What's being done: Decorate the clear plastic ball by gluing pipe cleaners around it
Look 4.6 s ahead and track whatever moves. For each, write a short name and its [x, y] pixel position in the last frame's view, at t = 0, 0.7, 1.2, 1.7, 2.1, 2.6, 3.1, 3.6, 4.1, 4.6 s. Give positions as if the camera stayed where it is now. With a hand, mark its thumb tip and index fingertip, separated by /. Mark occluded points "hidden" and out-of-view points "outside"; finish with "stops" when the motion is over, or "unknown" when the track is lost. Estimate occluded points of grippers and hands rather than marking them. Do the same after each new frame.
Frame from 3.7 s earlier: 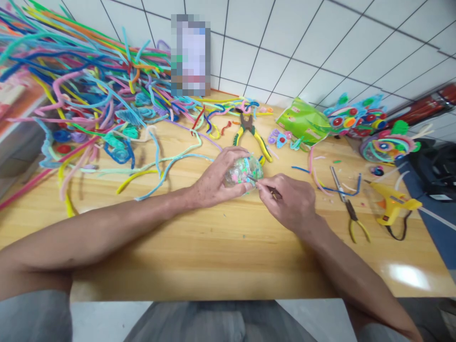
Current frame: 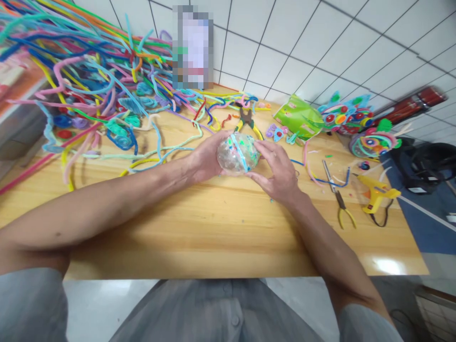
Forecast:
clear plastic ball with pipe cleaner decorations: [238, 154] [239, 156] [238, 157] [241, 155] [241, 159] [240, 161] [240, 160] [241, 163] stops
left hand: [235, 130]/[246, 143] [235, 132]/[246, 145] [237, 132]/[245, 145] [238, 131]/[235, 142] [239, 141]/[234, 148] [244, 149]/[238, 146] [245, 162]/[241, 143] [246, 171]/[248, 147] [246, 172]/[249, 148] [248, 175]/[251, 150]
right hand: [246, 174]/[251, 143] [245, 179]/[252, 143] [246, 177]/[252, 143] [244, 178]/[241, 161] [244, 178]/[239, 166] [245, 177]/[240, 166] [242, 184]/[246, 167] [243, 185]/[246, 168] [298, 158]/[300, 168] [288, 170]/[285, 171]

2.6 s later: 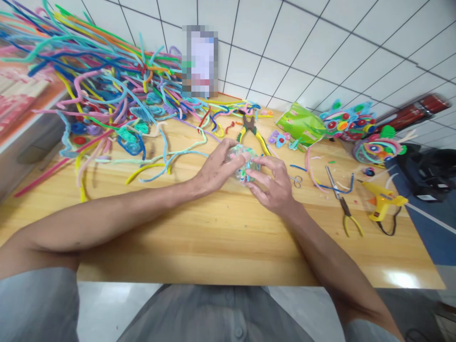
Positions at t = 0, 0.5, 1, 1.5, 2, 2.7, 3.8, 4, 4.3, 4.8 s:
small metal scissors: [296, 181] [296, 181] [296, 181] [296, 181] [296, 175] [272, 178] stops
left hand: [247, 155]/[241, 152] [248, 168]/[244, 149] [249, 177]/[250, 153] [248, 177]/[252, 154] [250, 181]/[254, 156] stops
right hand: [248, 182]/[243, 172] [245, 189]/[249, 173] [246, 190]/[249, 174] [300, 164]/[303, 173] [290, 176]/[288, 176] [265, 180]/[262, 183] stops

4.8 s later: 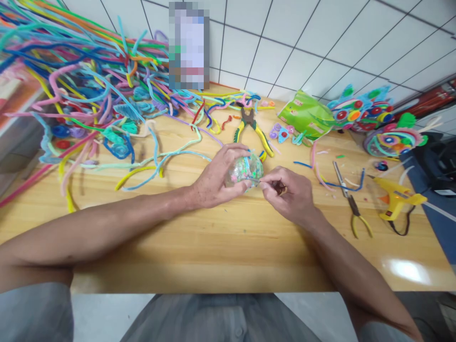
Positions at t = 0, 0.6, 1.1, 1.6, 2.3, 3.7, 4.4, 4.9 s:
small metal scissors: [271, 184] [271, 184] [271, 184] [271, 183] [282, 166] hidden [299, 174] [299, 174]
right hand: [263, 182]/[261, 186] [264, 182]/[262, 186] [263, 182]/[261, 186] [263, 182]/[261, 187] [272, 166]/[272, 165] [277, 182]/[279, 167] [262, 198]/[264, 176] [259, 195]/[264, 172]

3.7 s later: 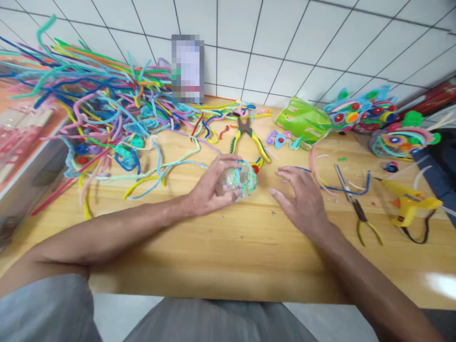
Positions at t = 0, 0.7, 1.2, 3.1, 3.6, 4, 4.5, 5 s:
yellow hot glue gun: [411, 199] [411, 199] [411, 199] [411, 199] [413, 198] [376, 188] [303, 167] [299, 170]
right hand: [272, 187]/[273, 173] [258, 203]/[258, 182] [255, 201]/[258, 178] [323, 241]/[322, 237] [376, 197]/[407, 215] unknown

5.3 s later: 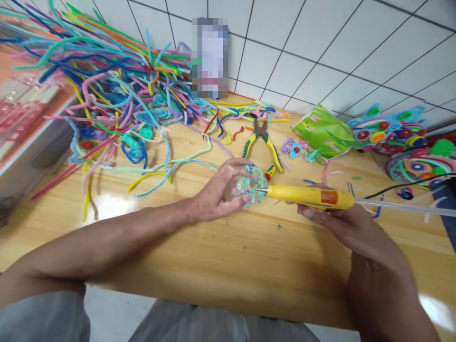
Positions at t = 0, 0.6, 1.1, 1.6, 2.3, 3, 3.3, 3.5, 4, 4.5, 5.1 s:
yellow hot glue gun: [311, 196] [304, 200] stops

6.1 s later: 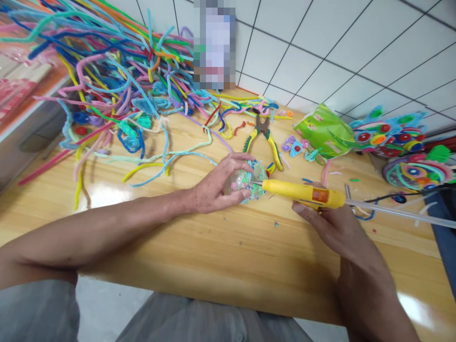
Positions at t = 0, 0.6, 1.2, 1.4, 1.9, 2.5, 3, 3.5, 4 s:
clear plastic ball with pipe cleaner decorations: [248, 180] [246, 180] [246, 180] [246, 181] [246, 181] [247, 183] [249, 185] [251, 185] [254, 189]
yellow hot glue gun: [304, 194] [303, 195] [302, 195] [303, 194] [302, 195] [375, 190] outside [434, 248] outside
left hand: [248, 196]/[255, 174] [247, 196]/[255, 173] [248, 195]/[255, 174] [247, 196]/[255, 173] [247, 195]/[255, 173] [245, 194]/[253, 174] [246, 193]/[252, 174] [247, 196]/[253, 176] [251, 205]/[264, 188]
right hand: [293, 203]/[299, 210] [290, 204]/[295, 208] [290, 204]/[294, 205] [290, 202]/[295, 205] [290, 203]/[295, 206] [343, 199]/[325, 191] [430, 232]/[410, 229] [416, 251]/[406, 244] [342, 214]/[336, 208]

